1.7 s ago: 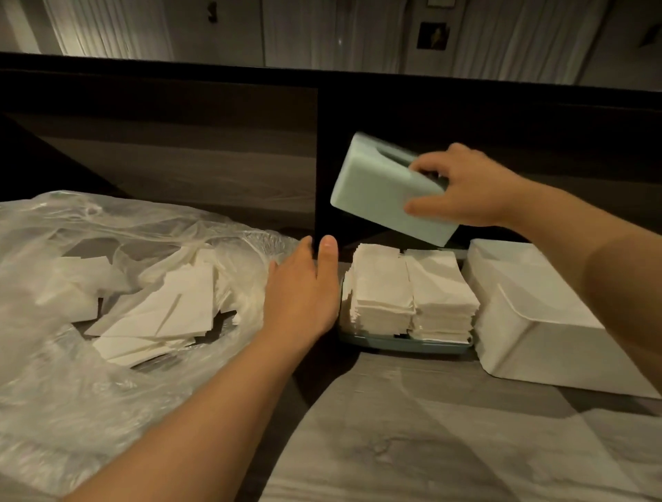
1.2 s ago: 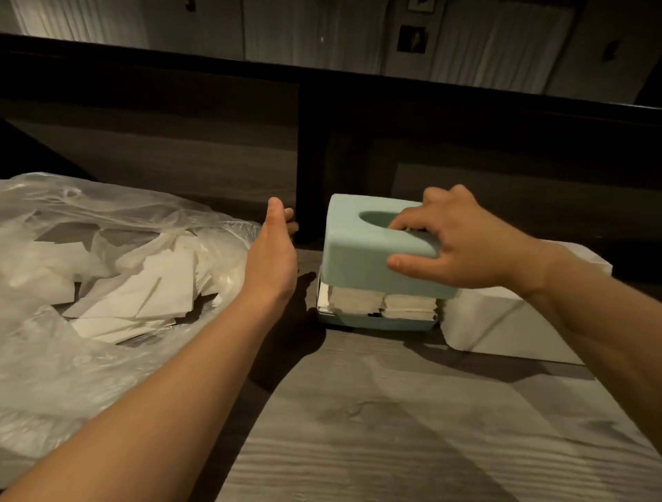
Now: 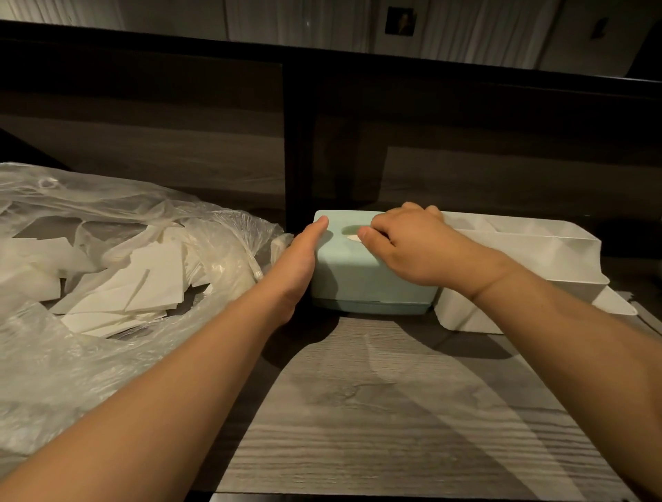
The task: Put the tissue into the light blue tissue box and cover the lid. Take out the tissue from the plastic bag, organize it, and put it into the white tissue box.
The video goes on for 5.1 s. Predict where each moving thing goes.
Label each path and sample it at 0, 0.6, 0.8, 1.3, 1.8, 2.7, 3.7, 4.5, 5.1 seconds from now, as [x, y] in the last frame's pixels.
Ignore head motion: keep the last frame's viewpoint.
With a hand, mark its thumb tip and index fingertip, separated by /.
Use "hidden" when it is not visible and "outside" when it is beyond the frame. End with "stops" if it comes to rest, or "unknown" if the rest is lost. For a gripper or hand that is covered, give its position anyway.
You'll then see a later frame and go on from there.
light blue tissue box lid: [370, 257] [371, 260] [371, 261] [371, 264] [367, 257] [366, 214] stops
light blue tissue box base with tissues: [370, 305] [370, 305] [370, 305] [370, 305] [366, 306] [352, 251] stops
clear plastic bag: [109, 293] [109, 293] [109, 293] [109, 293] [109, 293] [109, 293] [67, 325] [157, 327] [157, 327]
left hand: [327, 217]/[329, 234] [332, 223]/[340, 241] [329, 220]/[340, 236] [358, 213]/[360, 203] [320, 217]/[312, 203] [345, 251]/[339, 238] [97, 262]/[86, 281] [234, 258]/[231, 220] [261, 292]/[263, 243]
right hand: [361, 227]/[383, 254] [359, 228]/[366, 231] [348, 227]/[356, 206] [364, 224]/[355, 202] [372, 215]/[382, 219] [353, 266]/[367, 235] [174, 311]/[197, 330] [265, 260]/[266, 238] [276, 259]/[277, 247]

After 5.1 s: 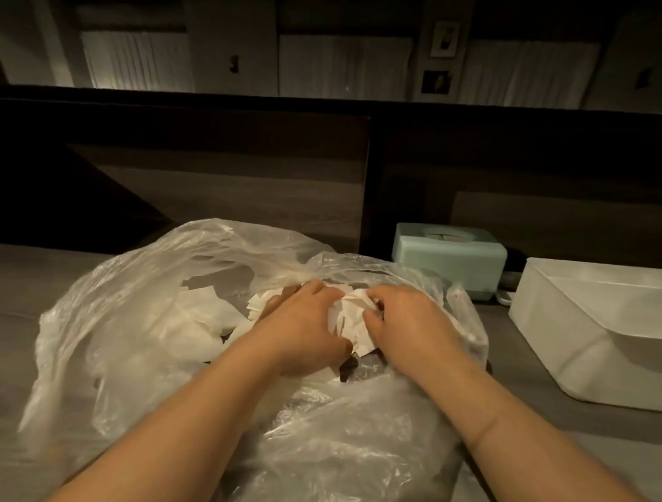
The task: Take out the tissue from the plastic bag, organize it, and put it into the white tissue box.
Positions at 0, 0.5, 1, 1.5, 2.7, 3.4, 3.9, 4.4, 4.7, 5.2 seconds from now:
stack of white tissues: [352, 316] [357, 315] [345, 317] [346, 312] [359, 270] [361, 257] [364, 275] [362, 286] [360, 267] [340, 275]
left hand: [350, 338]/[347, 285] [346, 288]/[342, 255] [328, 329]/[333, 284] [322, 288]/[325, 272] [356, 286]/[366, 269] [330, 260]/[354, 267] [349, 274]/[374, 275] [367, 271]/[386, 286] [356, 261]/[376, 269] [340, 252]/[371, 252]
right hand: [364, 303]/[362, 290] [375, 285]/[374, 296] [331, 340]/[347, 301] [368, 310]/[363, 318] [372, 270]/[363, 272] [377, 253]/[366, 260] [376, 260]/[371, 268] [369, 268]/[365, 279] [366, 262]/[363, 266] [346, 278]/[329, 287]

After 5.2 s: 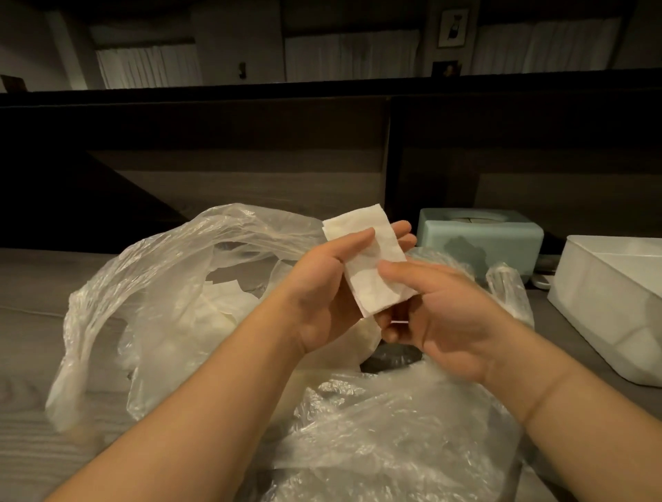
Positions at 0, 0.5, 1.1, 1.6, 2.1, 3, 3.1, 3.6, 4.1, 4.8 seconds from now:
stack of white tissues: [369, 259] [327, 243] [329, 247] [328, 251] [350, 269] [383, 283] [384, 283] [388, 287] [380, 293] [384, 295]
folded white tissues: hidden [373, 296] [364, 325] [369, 310] [405, 286] [394, 280] [393, 280] [395, 285] hidden hidden
left hand: [368, 234]/[401, 234] [318, 217]/[353, 214] [314, 212]/[351, 218] [311, 215]/[348, 224] [353, 225]/[386, 241] [351, 226]/[406, 258] [350, 225]/[405, 258] [357, 226]/[399, 260] [355, 228]/[409, 273] [361, 232]/[413, 277]
right hand: [377, 261]/[358, 271] [320, 341]/[355, 363] [376, 314]/[379, 319] [390, 320]/[359, 295] [415, 247]/[395, 254] [411, 243]/[410, 236] [410, 247]/[408, 240] [419, 244]/[411, 244] [403, 256]/[395, 255] [409, 248]/[405, 250]

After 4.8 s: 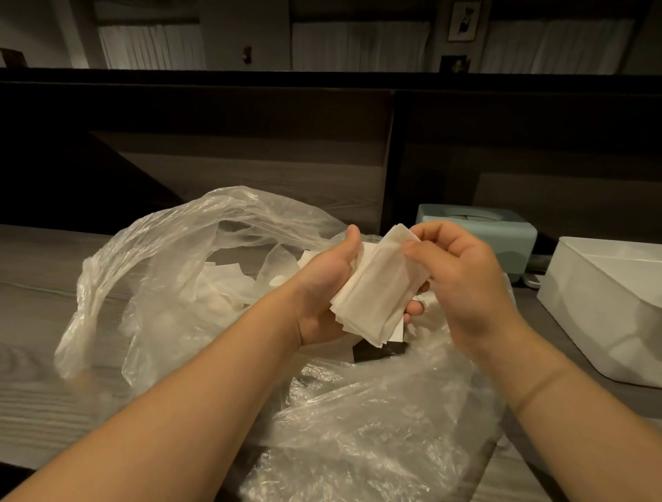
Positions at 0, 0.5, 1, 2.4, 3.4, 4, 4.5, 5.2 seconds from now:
stack of white tissues: [379, 286] [386, 300] [383, 297] [378, 294] [345, 260] [348, 274] [351, 282] [339, 255]
folded white tissues: hidden hidden hidden hidden hidden [417, 320] [418, 320] [396, 310]
left hand: [359, 224]/[407, 270] [361, 229]/[406, 273] [364, 228]/[408, 270] [398, 228]/[433, 278] [354, 220]/[385, 236] [365, 244]/[384, 260] [371, 254]/[386, 269] [352, 224]/[375, 233]
right hand: [405, 241]/[400, 243] [396, 247]/[393, 247] [389, 244]/[388, 242] [393, 239]/[389, 234] [388, 283]/[387, 283] [423, 310]/[431, 312] [412, 317]/[426, 315] [397, 277]/[398, 268]

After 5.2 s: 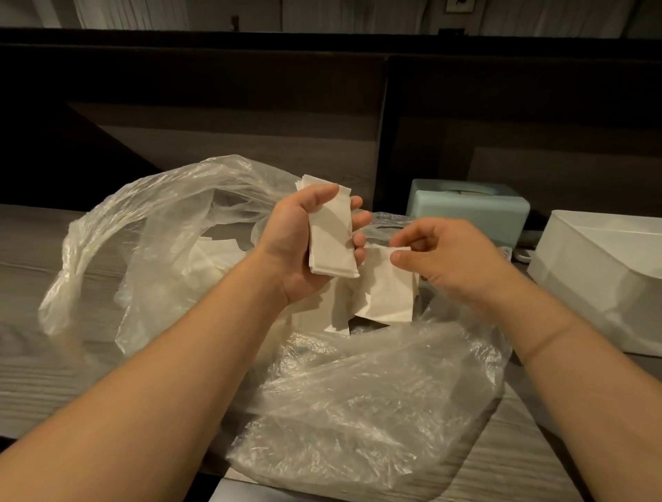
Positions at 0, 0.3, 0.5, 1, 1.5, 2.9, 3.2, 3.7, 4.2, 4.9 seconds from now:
stack of white tissues: [330, 228] [331, 230] [331, 230] [330, 231] [331, 231] [368, 259] [371, 258] [371, 257] [338, 235] [338, 236]
folded white tissues: [388, 284] [390, 282] [392, 272] [397, 250] [439, 245] [381, 247] [384, 239] hidden hidden hidden
folded white tissues: hidden hidden hidden [382, 294] [382, 294] hidden hidden hidden [384, 285] [395, 266]
left hand: [344, 195]/[367, 206] [345, 198]/[369, 208] [345, 199]/[368, 210] [344, 198]/[368, 209] [343, 199]/[368, 210] [370, 194]/[418, 238] [382, 197]/[423, 246] [370, 184]/[417, 242] [344, 189]/[369, 213] [345, 195]/[372, 219]
right hand: [389, 251]/[390, 241] [396, 260]/[392, 242] [398, 242]/[397, 244] [410, 227]/[404, 221] [442, 215]/[448, 214] [392, 223]/[382, 227] [406, 201]/[392, 208] [390, 216]/[381, 223] [376, 272]/[385, 255] [389, 256]/[387, 231]

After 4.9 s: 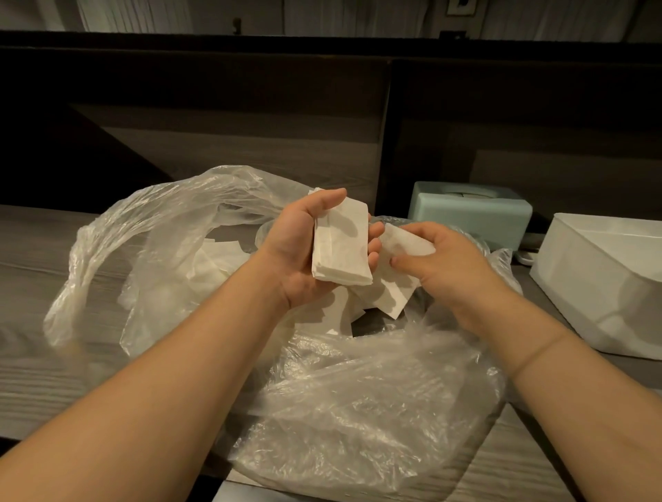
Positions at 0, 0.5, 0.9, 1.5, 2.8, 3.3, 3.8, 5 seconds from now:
stack of white tissues: [341, 239] [340, 243] [347, 247] [364, 260] [338, 230] [331, 224] [330, 224] [315, 216]
folded white tissues: [398, 269] [419, 245] [376, 250] [370, 267] hidden hidden hidden hidden
folded white tissues: [326, 314] [326, 314] [326, 314] [326, 314] [326, 314] [326, 314] [324, 316] [377, 285]
left hand: [348, 198]/[375, 222] [348, 203]/[369, 221] [347, 188]/[394, 222] [373, 197]/[400, 231] [348, 181]/[370, 203] [340, 181]/[362, 200] [336, 181]/[356, 199] [321, 173]/[341, 187]
right hand: [392, 259]/[390, 234] [418, 219]/[410, 209] [392, 220]/[385, 211] [380, 235]/[374, 228] [374, 260]/[370, 258] [316, 341]/[315, 297] [309, 336]/[304, 306] [386, 264]/[377, 267]

